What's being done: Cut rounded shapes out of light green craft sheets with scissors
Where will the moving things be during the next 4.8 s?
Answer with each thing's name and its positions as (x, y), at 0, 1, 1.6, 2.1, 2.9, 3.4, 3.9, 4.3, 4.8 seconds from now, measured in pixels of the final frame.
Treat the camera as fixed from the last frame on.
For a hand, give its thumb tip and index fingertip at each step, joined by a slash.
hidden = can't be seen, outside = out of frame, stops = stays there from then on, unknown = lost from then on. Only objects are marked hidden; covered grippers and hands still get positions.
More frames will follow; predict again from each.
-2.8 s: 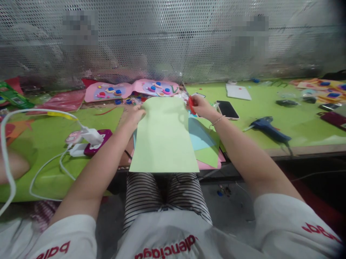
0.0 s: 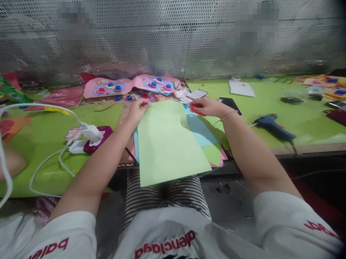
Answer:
light green craft sheet: (169, 142) (169, 142) (166, 142) (164, 144) (163, 144) (163, 143) (174, 123) (176, 117) (172, 115)
red-handled scissors: (192, 106) (193, 105) (193, 105) (193, 107) (192, 107) (194, 100) (199, 96) (198, 97) (196, 100)
left hand: (149, 105)/(149, 105) (149, 105)/(149, 105) (149, 106)/(151, 106) (150, 106)/(151, 106) (149, 106)/(151, 105) (148, 106)/(149, 105) (142, 106)/(142, 102) (136, 103)/(138, 97) (142, 102)/(142, 100)
right hand: (190, 110)/(195, 111) (191, 107)/(196, 110) (192, 109)/(191, 108) (191, 111)/(192, 111) (189, 111)/(195, 112) (192, 103)/(197, 105) (189, 99)/(194, 100) (191, 108)/(196, 102) (189, 110)/(195, 103)

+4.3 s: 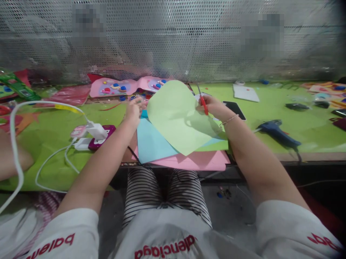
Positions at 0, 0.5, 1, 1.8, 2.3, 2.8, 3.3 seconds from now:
light green craft sheet: (180, 119) (176, 117) (172, 116) (166, 152) stops
red-handled scissors: (202, 100) (200, 102) (199, 102) (187, 110) stops
left hand: (141, 103)/(142, 98) (147, 103)/(147, 101) (151, 105)/(147, 101) (162, 117)/(164, 112) stops
right hand: (195, 110)/(200, 104) (193, 113)/(199, 106) (189, 111)/(197, 106) (188, 114)/(188, 112) stops

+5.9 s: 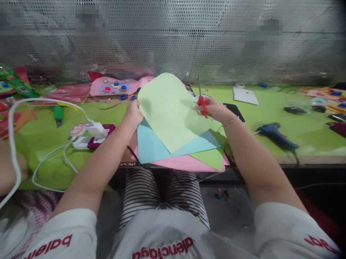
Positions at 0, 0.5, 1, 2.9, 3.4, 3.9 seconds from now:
light green craft sheet: (172, 112) (182, 130) (183, 131) (146, 77) (144, 75) (147, 74)
red-handled scissors: (201, 100) (205, 113) (205, 105) (201, 100) (190, 107) (190, 107)
right hand: (191, 108)/(199, 105) (202, 122)/(201, 115) (201, 115)/(202, 110) (191, 99)/(197, 103) (187, 101)/(188, 112) (186, 100)/(188, 111)

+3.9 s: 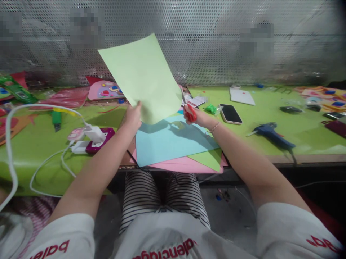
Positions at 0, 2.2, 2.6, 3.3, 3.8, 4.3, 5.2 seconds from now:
light green craft sheet: (144, 78) (146, 81) (175, 111) (165, 135) (163, 126) stops
red-handled scissors: (187, 109) (195, 105) (208, 98) (191, 106) (191, 110) stops
left hand: (141, 100)/(139, 99) (143, 102)/(141, 100) (160, 119)/(162, 113) unknown
right hand: (183, 102)/(185, 113) (190, 100)/(192, 107) (199, 99)/(204, 98) (184, 114)/(188, 109) (185, 108)/(188, 116) stops

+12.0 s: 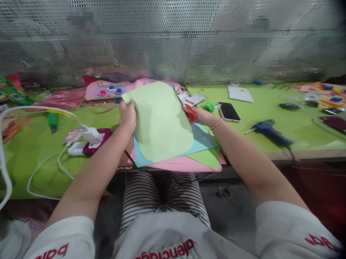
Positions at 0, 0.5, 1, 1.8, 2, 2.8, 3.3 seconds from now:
light green craft sheet: (161, 121) hidden hidden (159, 164) (163, 157) (165, 133) (164, 134)
red-handled scissors: (187, 109) (186, 111) (195, 104) (182, 115) (185, 112) (194, 106) (190, 106)
right hand: (181, 106)/(187, 116) (180, 108)/(186, 117) (191, 99)/(192, 106) (177, 123)/(178, 117) (180, 121)/(184, 115) (185, 116)/(191, 109) (184, 116)/(188, 108)

